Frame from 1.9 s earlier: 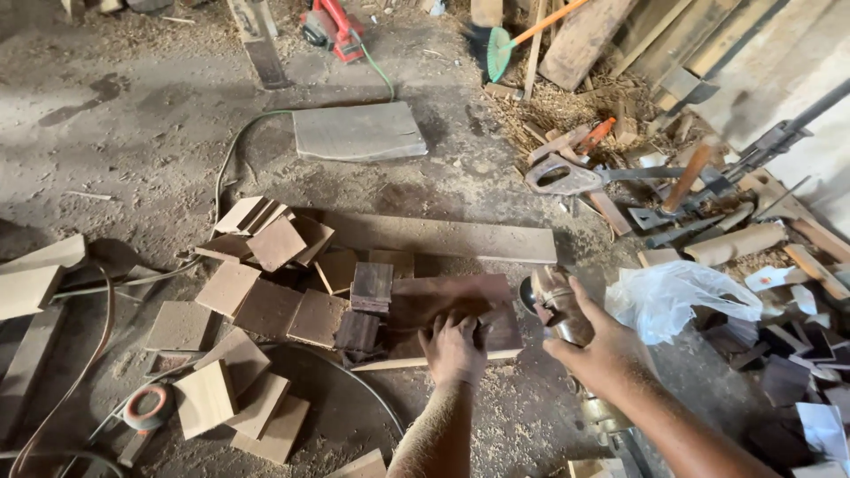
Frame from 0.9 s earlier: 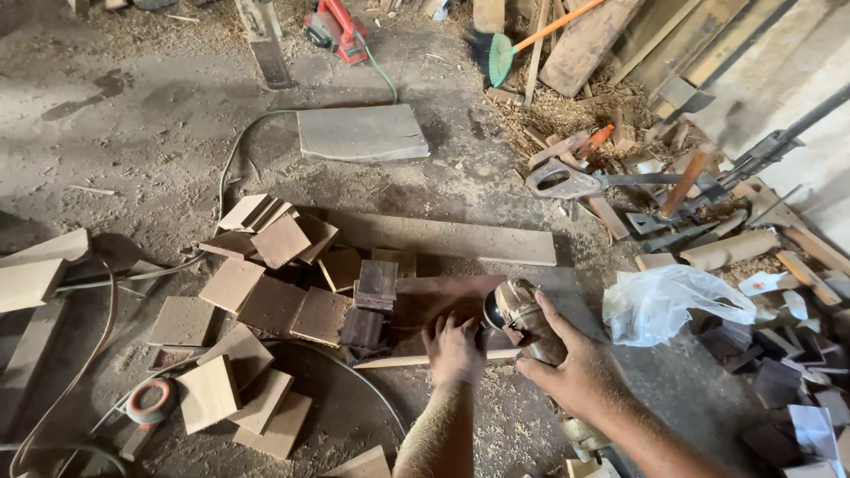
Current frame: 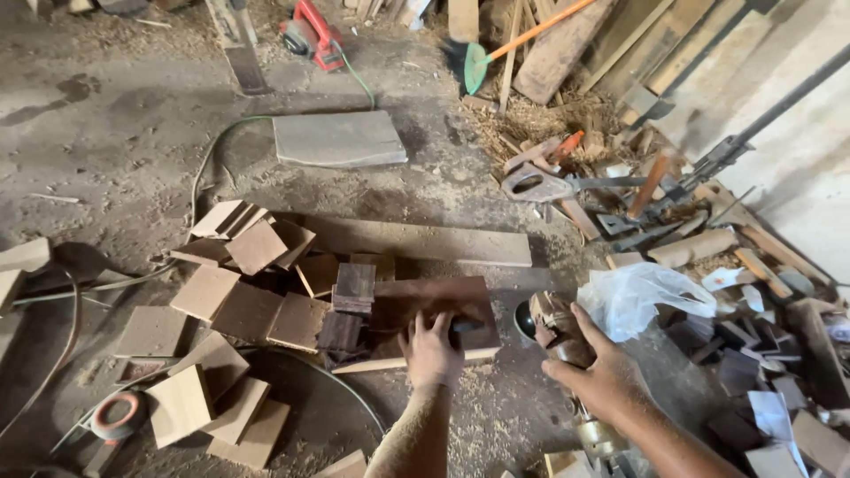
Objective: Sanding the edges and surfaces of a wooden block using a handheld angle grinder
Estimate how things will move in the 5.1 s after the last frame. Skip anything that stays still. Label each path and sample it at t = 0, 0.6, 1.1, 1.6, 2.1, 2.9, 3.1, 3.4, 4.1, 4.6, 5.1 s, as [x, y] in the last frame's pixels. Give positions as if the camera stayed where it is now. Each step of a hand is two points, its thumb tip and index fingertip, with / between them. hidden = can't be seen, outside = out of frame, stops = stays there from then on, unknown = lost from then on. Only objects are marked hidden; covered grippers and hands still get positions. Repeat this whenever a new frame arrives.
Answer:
angle grinder: [568, 351] [561, 347] [532, 346] [522, 347] [512, 346] [516, 346] [506, 349] [523, 351] [508, 345] [547, 345] [590, 372]
small dark wooden block: [460, 325] [466, 326] [474, 339] [471, 339] [465, 338] [465, 337] [464, 337] [468, 338] [466, 340] [472, 331] [454, 317]
left hand: [459, 335]/[451, 314] [501, 350]/[463, 320] [495, 360]/[478, 333] [477, 363]/[482, 351] [471, 356]/[474, 348] [472, 359]/[475, 356] [470, 358]/[472, 352] [476, 357]/[475, 354] [468, 353]/[471, 353] [478, 354]/[475, 351] [498, 343]/[459, 310]
right hand: [548, 367]/[576, 304] [535, 358]/[574, 297] [513, 357]/[543, 302] [503, 360]/[533, 297] [493, 363]/[520, 300] [498, 363]/[525, 300] [489, 364]/[513, 299] [503, 364]/[530, 301] [492, 362]/[514, 296] [529, 358]/[560, 300] [565, 385]/[606, 329]

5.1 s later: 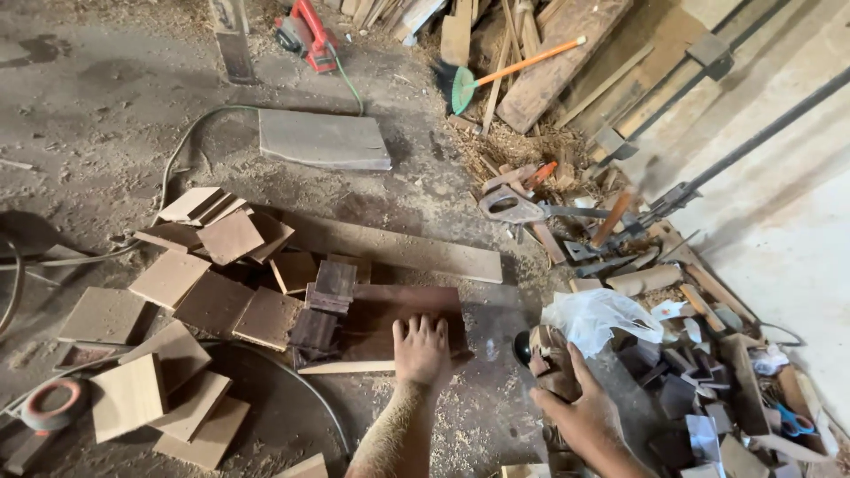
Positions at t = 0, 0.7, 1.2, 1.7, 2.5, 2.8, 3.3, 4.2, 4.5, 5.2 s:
angle grinder: [559, 385] [504, 363] [498, 354] [485, 354] [476, 352] [480, 354] [463, 348] [537, 363] [577, 380] [568, 400]
small dark wooden block: [432, 325] [447, 342] [447, 333] [442, 332] [431, 340] [435, 337] [429, 341] [360, 335] [360, 335] [413, 328]
left hand: [472, 354]/[436, 319] [465, 380]/[444, 349] [466, 391]/[446, 348] [464, 394]/[443, 351] [459, 396]/[438, 352] [462, 397]/[440, 357] [461, 399]/[443, 361] [450, 390]/[443, 355] [410, 362]/[400, 329] [414, 353]/[425, 323]
right hand: [535, 396]/[575, 345] [483, 372]/[521, 318] [479, 366]/[516, 310] [467, 368]/[496, 310] [457, 367]/[486, 308] [462, 368]/[492, 310] [446, 364]/[473, 302] [516, 372]/[555, 318] [553, 389]/[597, 344] [544, 415]/[580, 360]

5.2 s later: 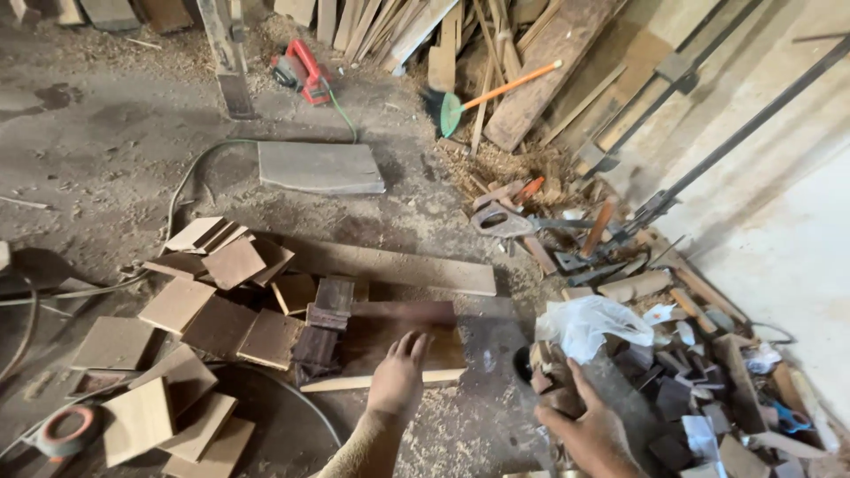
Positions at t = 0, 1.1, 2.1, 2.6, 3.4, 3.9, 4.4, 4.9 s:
angle grinder: [562, 401] [494, 370] [463, 360] [448, 358] [449, 359] [450, 359] [491, 358] [523, 371]
small dark wooden block: [413, 339] [433, 347] [426, 348] [423, 356] [423, 356] [424, 354] [433, 344] [429, 345]
left hand: [415, 362]/[425, 334] [442, 406]/[438, 363] [435, 415]/[434, 366] [444, 416]/[433, 370] [439, 418]/[432, 371] [441, 419]/[433, 371] [450, 410]/[435, 367] [449, 361]/[414, 338]
right hand: [539, 415]/[573, 363] [472, 382]/[508, 323] [445, 374]/[470, 315] [434, 377]/[453, 318] [436, 376]/[455, 315] [436, 377]/[457, 314] [470, 365]/[500, 313] [505, 383]/[532, 330]

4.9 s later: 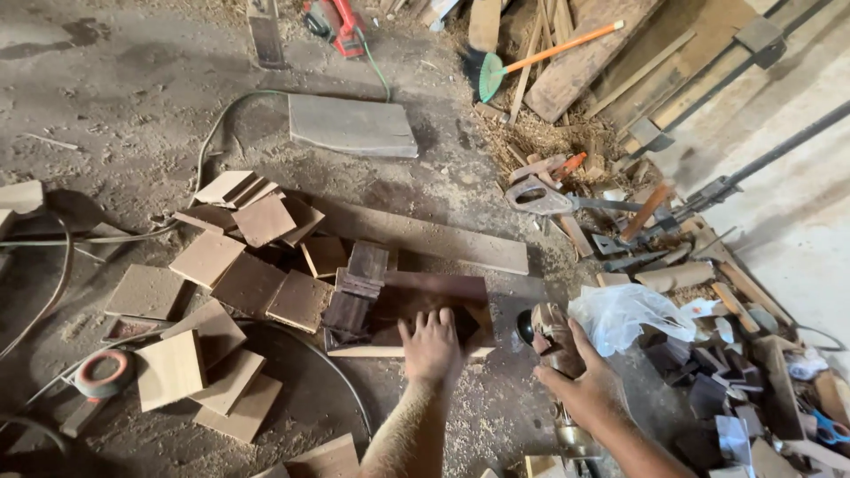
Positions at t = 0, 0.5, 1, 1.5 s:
angle grinder: [562, 361] [537, 350] [513, 340] [491, 337]
left hand: [478, 341]/[443, 314] [483, 368]/[463, 328] [487, 381]/[467, 339] [484, 383]/[467, 342]
right hand: [541, 373]/[574, 319] [518, 363]/[554, 307] [495, 355]/[524, 298] [473, 350]/[504, 291]

